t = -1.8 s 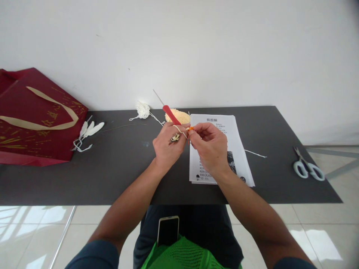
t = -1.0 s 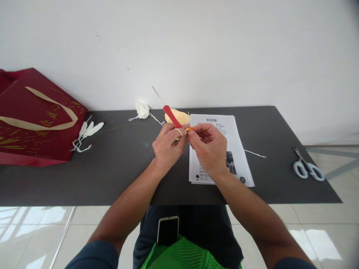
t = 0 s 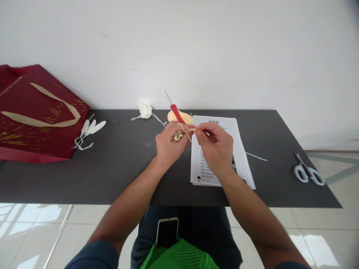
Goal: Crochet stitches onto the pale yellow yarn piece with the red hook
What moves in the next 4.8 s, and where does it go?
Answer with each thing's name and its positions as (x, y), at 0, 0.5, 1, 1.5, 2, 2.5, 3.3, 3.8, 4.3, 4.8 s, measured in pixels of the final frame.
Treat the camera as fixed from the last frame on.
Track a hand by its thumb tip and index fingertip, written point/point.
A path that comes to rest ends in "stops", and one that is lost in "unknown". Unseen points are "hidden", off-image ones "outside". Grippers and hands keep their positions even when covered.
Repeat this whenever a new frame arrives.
red crochet hook: (177, 114) (180, 114) (180, 114) (182, 115) (184, 116) (187, 117) (189, 118) (189, 119) (189, 120) (192, 123)
pale yellow crochet piece: (191, 131) (192, 131) (192, 131) (193, 135) (191, 133) (193, 137) (193, 138) (193, 138) (193, 140) (194, 142)
orange stitch marker: (197, 129) (198, 128) (197, 130) (195, 132) (195, 133) (196, 135) (196, 136) (197, 137) (197, 139) (198, 140)
left hand: (192, 131)/(189, 130) (191, 132)/(190, 131) (188, 132)/(191, 131) (191, 134)/(191, 133) (192, 135)/(191, 132) (194, 136)/(194, 136) (192, 137)/(195, 138) (193, 139)/(194, 138) (191, 140)/(193, 138) (195, 141)/(194, 139)
right hand: (196, 129)/(196, 128) (198, 130)/(199, 128) (196, 129)/(198, 128) (195, 128)/(197, 125) (197, 130)/(198, 130) (197, 132)/(199, 133) (196, 134)/(198, 135) (196, 134)/(198, 135) (196, 137)/(198, 137) (197, 138)/(200, 137)

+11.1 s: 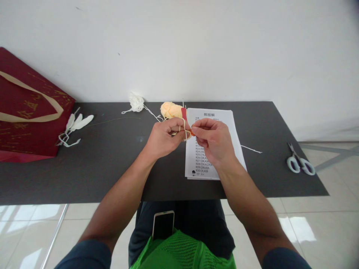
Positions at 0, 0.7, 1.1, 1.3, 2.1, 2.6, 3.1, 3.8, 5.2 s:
red crochet hook: (185, 117) (184, 117) (184, 116) (183, 116) (184, 116) (174, 110) (174, 109) (178, 108) (191, 116)
pale yellow crochet piece: (188, 135) (188, 135) (188, 135) (188, 135) (188, 134) (183, 125) (182, 125) (183, 126) (184, 132)
orange stitch marker: (192, 134) (192, 133) (191, 133) (191, 133) (193, 133) (186, 127) (185, 128) hidden (188, 132)
left hand: (188, 134)/(188, 131) (190, 133)/(189, 130) (190, 132)/(189, 131) (188, 131)/(189, 130) (188, 131)/(188, 129) (182, 124)/(183, 124) (182, 125)/(183, 124) (181, 126)/(186, 128) (191, 133)/(187, 127)
right hand: (190, 129)/(194, 129) (190, 128)/(193, 128) (192, 128)/(192, 129) (192, 129)/(192, 129) (191, 129)/(194, 129) (187, 126)/(184, 124) (187, 127)/(182, 122) (189, 127)/(182, 125) (188, 119)/(189, 123)

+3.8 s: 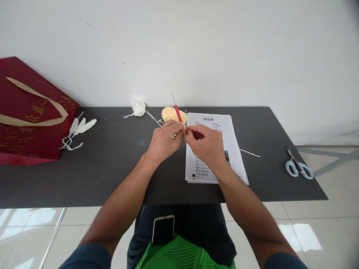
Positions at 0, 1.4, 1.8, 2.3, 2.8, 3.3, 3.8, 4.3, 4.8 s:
red crochet hook: (178, 114) (191, 122) (198, 124) (199, 124) (194, 125) (197, 125) stops
orange stitch marker: hidden (188, 137) (186, 130) (183, 129) hidden hidden hidden hidden hidden
left hand: (182, 131)/(186, 133) (191, 138)/(188, 132) (187, 130)/(184, 116) (187, 128)/(175, 105) (185, 129)/(176, 107) (185, 128)/(179, 109) (183, 127)/(177, 108) (186, 126)/(173, 106) (185, 130)/(174, 105)
right hand: (189, 132)/(183, 130) (188, 124)/(189, 129) (194, 123)/(195, 118) (192, 123)/(193, 121) (183, 129)/(188, 122) (185, 127)/(190, 123) (185, 127)/(190, 122) (188, 123)/(188, 123) (184, 127)/(188, 123)

